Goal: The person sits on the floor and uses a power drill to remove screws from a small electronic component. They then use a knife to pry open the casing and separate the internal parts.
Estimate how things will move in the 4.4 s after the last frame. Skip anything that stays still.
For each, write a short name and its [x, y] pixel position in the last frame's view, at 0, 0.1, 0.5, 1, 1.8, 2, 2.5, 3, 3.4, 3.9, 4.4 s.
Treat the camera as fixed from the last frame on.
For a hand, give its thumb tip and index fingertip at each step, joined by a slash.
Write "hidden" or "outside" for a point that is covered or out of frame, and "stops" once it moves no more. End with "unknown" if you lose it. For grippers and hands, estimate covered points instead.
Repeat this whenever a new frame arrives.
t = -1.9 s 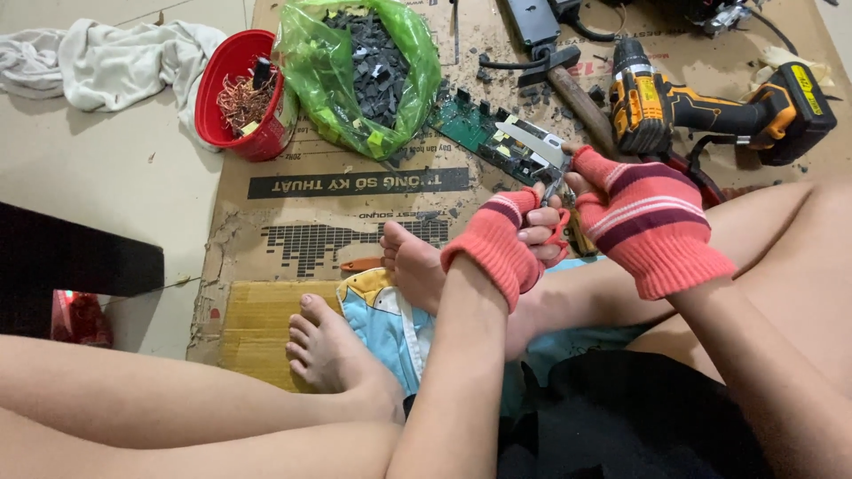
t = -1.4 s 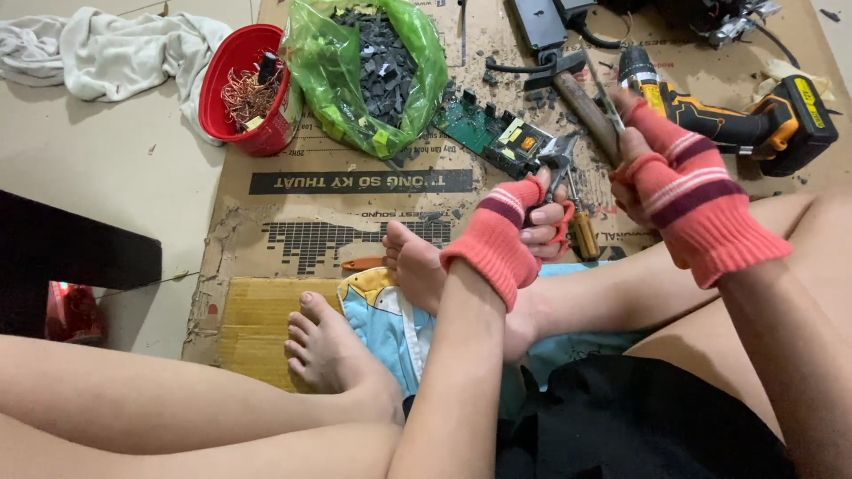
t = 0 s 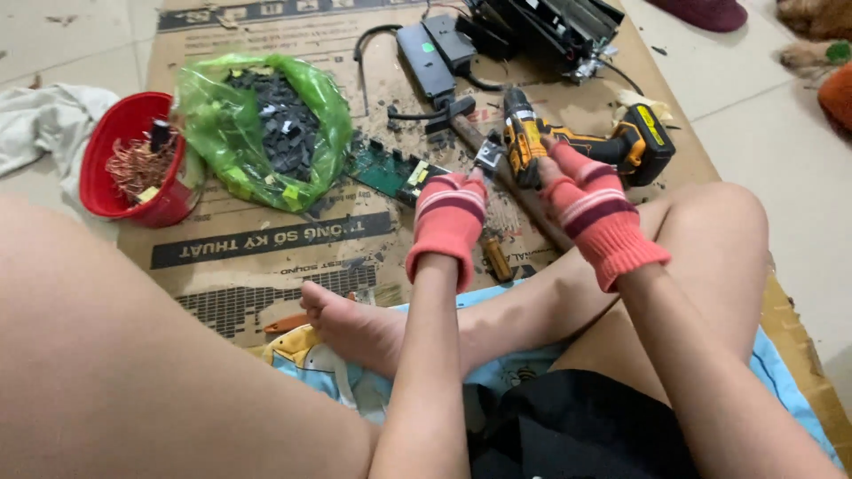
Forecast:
flat metal file with yellow handle: hidden hidden [567, 141] [548, 146] [535, 152] [518, 161] [460, 167] [463, 164] [463, 169] [470, 169] [463, 170]
red-handled pliers: [475, 177] [496, 171] [535, 155] [529, 174] [518, 188] [500, 192] [446, 201] stops
small metal electronic component: [489, 156] [510, 151] [552, 136] [540, 149] [524, 163] [508, 169] [451, 179] stops
left hand: [503, 157]/[504, 171] [517, 152]/[517, 167] [570, 136]/[564, 155] [585, 165]/[577, 179] [556, 168]/[550, 183] [543, 173]/[539, 188] [478, 180]/[484, 194] [476, 181]/[482, 197] [475, 188]/[483, 205] stops
right hand: [541, 162]/[540, 143] [527, 160]/[528, 136] [558, 142]/[560, 126] [541, 157]/[542, 136] [535, 185]/[530, 152] [526, 186]/[517, 154] [462, 188]/[448, 159] [471, 191]/[460, 161] [468, 190]/[462, 164] [481, 187]/[471, 160] [469, 188]/[462, 157]

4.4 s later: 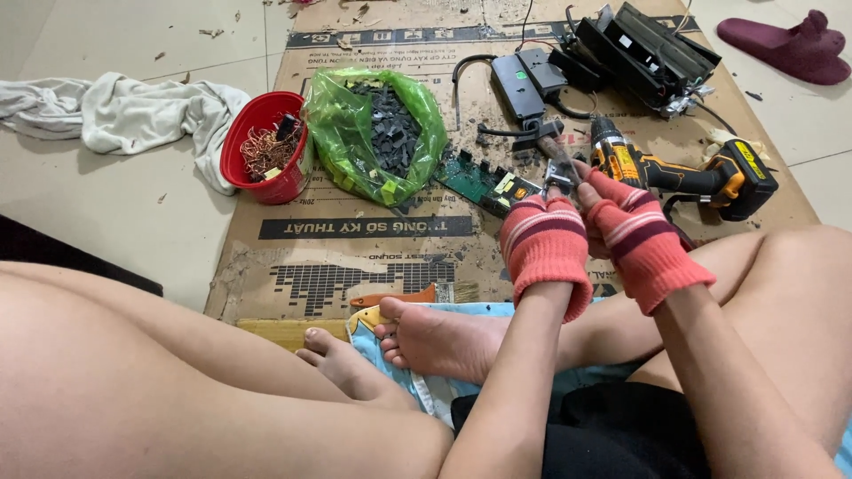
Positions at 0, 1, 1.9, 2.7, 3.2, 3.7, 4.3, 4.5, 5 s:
flat metal file with yellow handle: [570, 170] [587, 173] [571, 172] [632, 163] [617, 195] [593, 192] [597, 191] [590, 193] [582, 187]
red-handled pliers: [551, 194] [561, 192] [557, 196] [568, 184] [577, 194] [564, 196] stops
small metal electronic component: [560, 176] [570, 170] [567, 175] [584, 157] [609, 172] [590, 173] [590, 173] [586, 178] [582, 179]
left hand: [587, 178]/[590, 201] [589, 172]/[595, 201] [585, 173]/[595, 204] [576, 172]/[587, 207] [587, 191]/[584, 220] [572, 191]/[571, 225] [571, 190]/[574, 219] [570, 195]/[570, 220] [563, 195]/[565, 220]
right hand: [576, 186]/[568, 159] [592, 183]/[584, 164] [585, 187]/[576, 162] [641, 165]/[621, 179] [632, 208]/[601, 170] [610, 199]/[588, 178] [610, 203]/[586, 152] [606, 204]/[586, 164] [601, 200]/[578, 167]

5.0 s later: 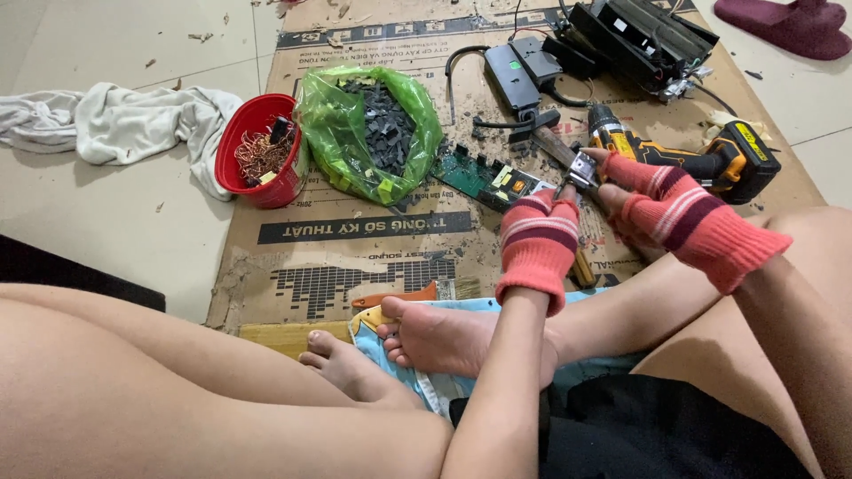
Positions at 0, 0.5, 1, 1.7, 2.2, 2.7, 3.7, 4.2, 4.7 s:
flat metal file with yellow handle: [583, 177] [604, 162] [600, 170] [595, 181] [635, 170] [576, 185] [558, 195] [547, 195] [521, 198]
red-handled pliers: [563, 190] [578, 198] [572, 190] [575, 206] [561, 186] [544, 209] [510, 244] [497, 212] [495, 210]
small metal electronic component: [583, 169] [597, 178] [593, 168] [591, 188] [573, 163] [554, 196] [511, 225] [499, 196] [497, 194]
left hand: [565, 186]/[566, 211] [563, 190]/[566, 215] [554, 187]/[560, 211] [559, 204]/[565, 225] [548, 192]/[557, 213] [531, 215]/[541, 235] [516, 231]/[523, 248] [506, 207]/[516, 229] [501, 200]/[510, 226]
right hand: [603, 190]/[578, 157] [618, 180]/[600, 161] [654, 153]/[643, 152] [614, 196]/[604, 210] [636, 184]/[630, 191] [577, 201]/[587, 217] [567, 203]/[567, 202] [560, 199]/[567, 210] [536, 206]/[553, 211]

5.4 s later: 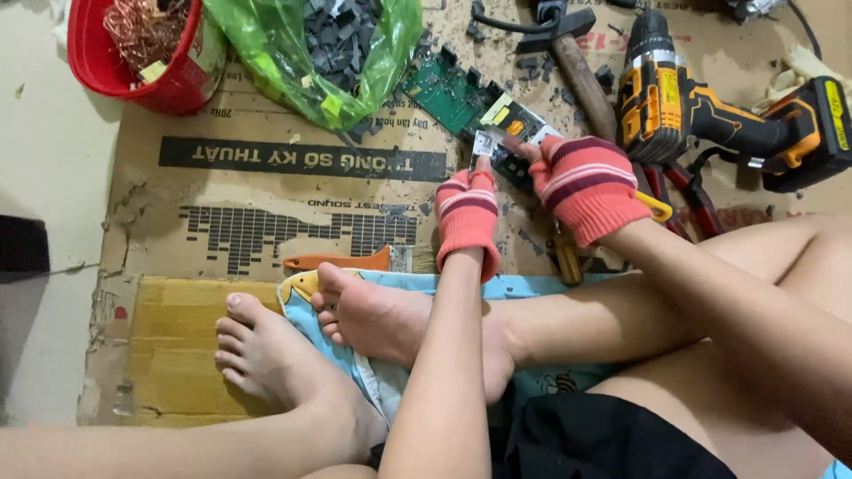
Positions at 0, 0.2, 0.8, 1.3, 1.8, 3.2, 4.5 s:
flat metal file with yellow handle: [513, 145] [509, 159] [515, 146] [511, 156] [513, 158] [530, 155] [535, 142]
left hand: [494, 154]/[481, 174] [492, 156]/[482, 178] [497, 155]/[481, 175] [498, 159]/[486, 178] [496, 160]/[490, 180] [490, 166]/[489, 172] [503, 172]/[492, 183]
right hand: [530, 161]/[547, 172] [530, 165]/[544, 171] [540, 168]/[550, 172] [531, 176]/[540, 183] [532, 175]/[544, 180] [546, 165]/[533, 168] [544, 165]/[532, 161]

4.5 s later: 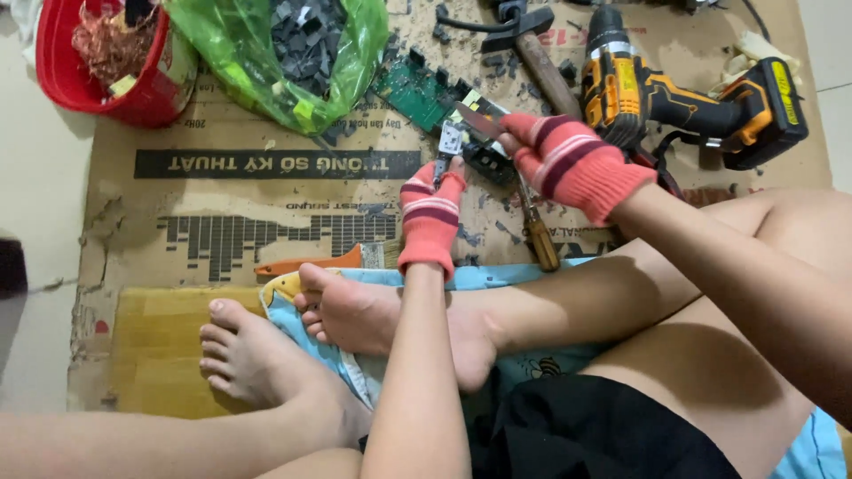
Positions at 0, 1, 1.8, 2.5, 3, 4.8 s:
flat metal file with yellow handle: [495, 130] [486, 160] [485, 155] [485, 145] [489, 141] [483, 146]
left hand: [467, 161]/[460, 174] [470, 177]/[466, 192] [467, 162]/[464, 180] [466, 159]/[456, 177] stops
right hand: [506, 152]/[494, 149] [509, 165]/[522, 182] [502, 163]/[513, 170] [491, 150]/[505, 169] [502, 173]/[506, 180] [509, 148]/[501, 143]

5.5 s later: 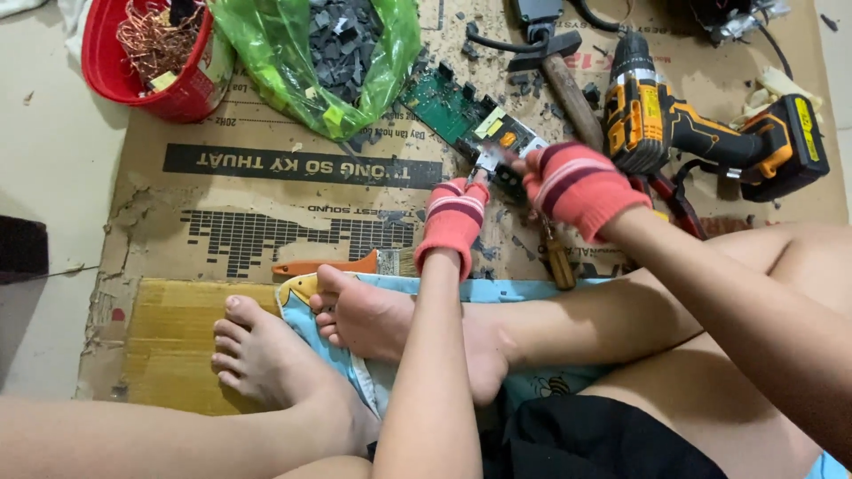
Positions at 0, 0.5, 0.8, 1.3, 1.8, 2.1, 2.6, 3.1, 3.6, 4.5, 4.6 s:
flat metal file with yellow handle: [511, 160] [505, 162] [500, 165] [525, 165] [511, 173] [528, 167] [513, 185] [588, 134] [529, 153] [510, 211] [509, 210]
red-handled pliers: [475, 178] [476, 183] [476, 180] [479, 180] [477, 177] [480, 177] [475, 183] [440, 115] [437, 117] stops
small metal electronic component: [487, 161] [488, 166] [488, 163] [492, 162] [490, 160] [495, 159] [488, 166] [454, 85] [451, 92] [445, 105] [448, 106]
left hand: [480, 181]/[481, 195] [483, 178]/[485, 198] [487, 178]/[487, 199] [498, 177]/[489, 203] [494, 178]/[483, 195] [489, 184]/[471, 189] [492, 184]/[479, 194] [448, 121]/[438, 121] [441, 83]/[420, 64] [434, 100]/[415, 89] [438, 101]/[419, 91]
right hand: [526, 161]/[514, 155] [529, 182]/[523, 192] [524, 171]/[510, 169] [529, 197]/[529, 199] [528, 201]/[525, 198] [533, 201]/[534, 202] [526, 201]/[530, 204] [562, 125]/[554, 129] [529, 170]/[516, 159] [505, 225]/[504, 233] [507, 224]/[507, 238]

